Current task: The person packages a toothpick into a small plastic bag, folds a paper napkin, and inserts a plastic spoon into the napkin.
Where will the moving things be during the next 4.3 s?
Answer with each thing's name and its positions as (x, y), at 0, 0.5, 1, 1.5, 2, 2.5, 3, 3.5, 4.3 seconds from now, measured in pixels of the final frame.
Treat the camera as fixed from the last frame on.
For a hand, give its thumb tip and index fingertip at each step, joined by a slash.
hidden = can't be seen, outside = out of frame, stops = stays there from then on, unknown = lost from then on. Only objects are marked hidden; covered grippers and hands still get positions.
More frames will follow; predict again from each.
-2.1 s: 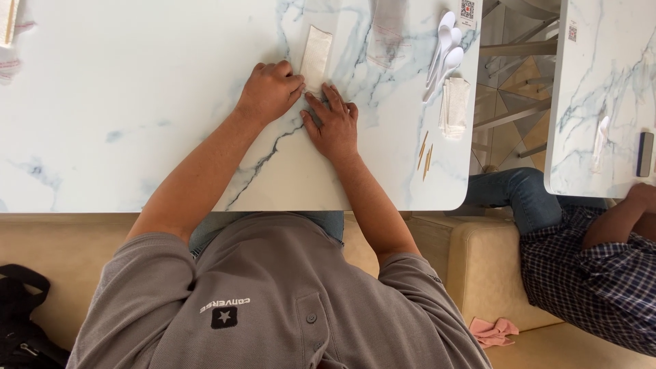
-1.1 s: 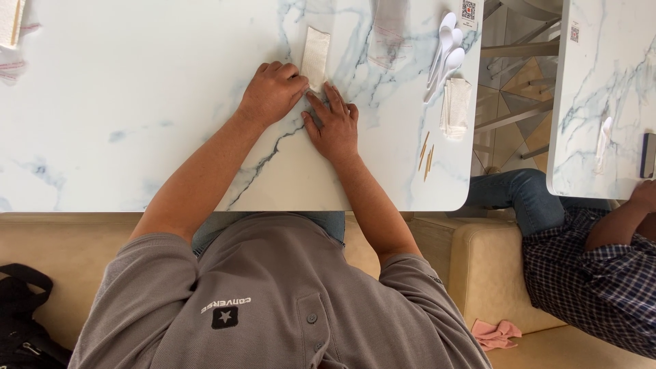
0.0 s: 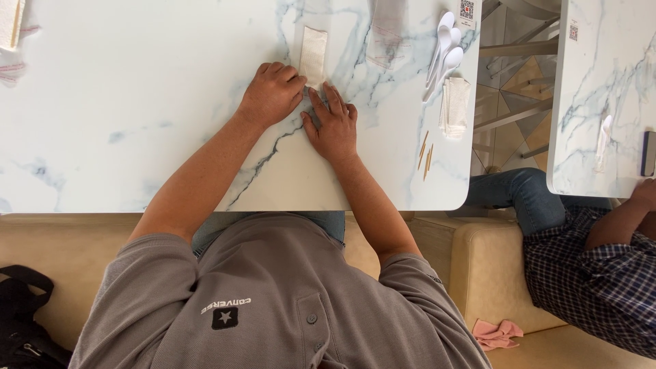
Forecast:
small clear plastic bag: (315, 46) (317, 45) (317, 45) (315, 45) (315, 45) (308, 43) (311, 44) (304, 54) (301, 47)
left hand: (293, 83)/(295, 87) (287, 81)/(290, 91) (295, 81)/(294, 89) (296, 80)/(295, 88) (296, 79)/(295, 89) (300, 82)/(298, 87) (296, 85)/(302, 87) (301, 83)/(302, 66) (306, 93)/(295, 85)

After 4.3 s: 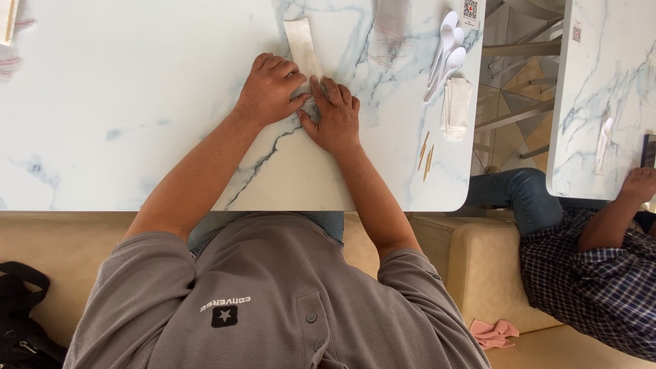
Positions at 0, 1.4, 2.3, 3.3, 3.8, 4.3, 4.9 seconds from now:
white plastic spoon: (442, 54) (446, 58) (373, 88) (320, 100) (307, 71) (303, 62) (302, 51)
left hand: (307, 93)/(296, 85) (300, 88)/(295, 94) stops
right hand: (298, 111)/(312, 79) (438, 91)/(441, 86) (389, 127)/(381, 136) (338, 135)/(333, 145) (319, 112)/(320, 124) (313, 113)/(318, 117) (310, 104)/(316, 100)

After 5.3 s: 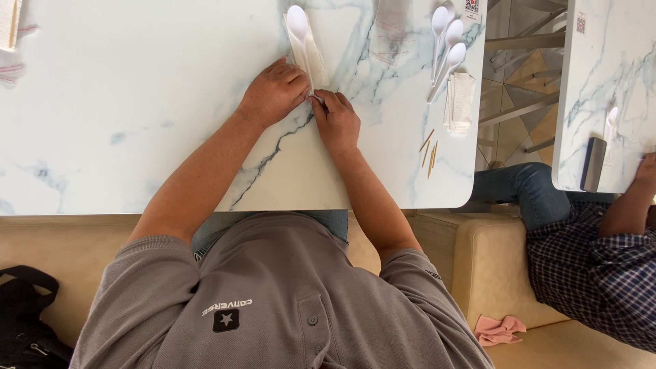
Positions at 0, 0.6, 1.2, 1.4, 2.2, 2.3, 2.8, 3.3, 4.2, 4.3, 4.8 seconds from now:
white plastic spoon: (303, 45) (303, 42) (303, 40) (305, 39) (309, 35) stops
wooden toothpick: hidden hidden hidden hidden hidden hidden hidden hidden hidden (439, 145) (385, 123)
left hand: (303, 82)/(300, 89) (304, 83)/(299, 87) (302, 85)/(298, 90) (307, 87)/(298, 88) (310, 97)/(313, 83) (310, 95)/(311, 86) (307, 94)/(305, 88) (303, 91)/(301, 91) (300, 88)/(303, 85) (303, 90)/(305, 82) (304, 87)/(306, 78)
right hand: (312, 100)/(315, 94) (316, 96)/(314, 91) (312, 97)/(325, 79) (314, 94)/(319, 76) (390, 122)/(403, 113) (416, 137)/(433, 132) (427, 152)/(427, 152) (428, 157)/(430, 153) (445, 161)/(436, 150) (447, 153)/(444, 142) (347, 94)/(339, 77)

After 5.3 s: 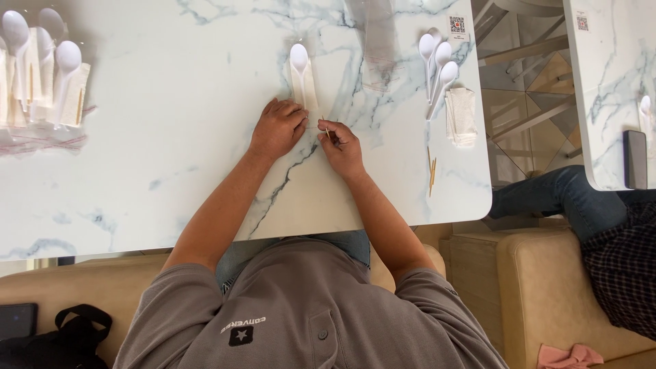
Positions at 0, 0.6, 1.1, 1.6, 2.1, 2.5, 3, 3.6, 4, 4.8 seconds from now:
wooden toothpick: (326, 129) (326, 141) (332, 124) (338, 120) (329, 122) (321, 122) (317, 125) (317, 120) (315, 115) hidden
right hand: (320, 135)/(319, 122) (315, 141)/(315, 127) (334, 126)/(332, 116) (345, 121)/(342, 113) (334, 124)/(343, 121) (332, 128)/(337, 129) (327, 136)/(330, 139) (317, 130)/(322, 135) (315, 126)/(320, 130) (314, 136)/(314, 129)

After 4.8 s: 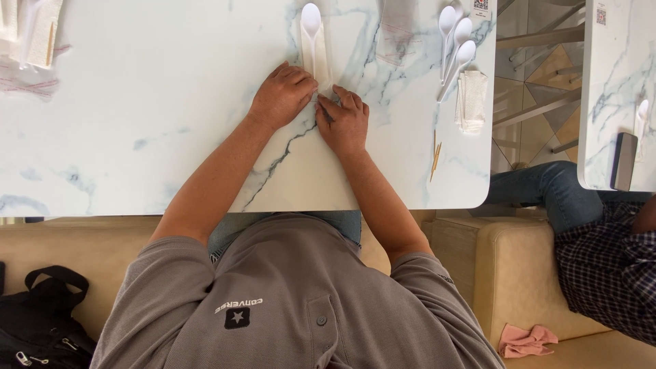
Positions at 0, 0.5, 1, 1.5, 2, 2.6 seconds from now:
right hand: (319, 107)/(319, 99) (317, 107)/(318, 91) (314, 108)/(319, 88) stops

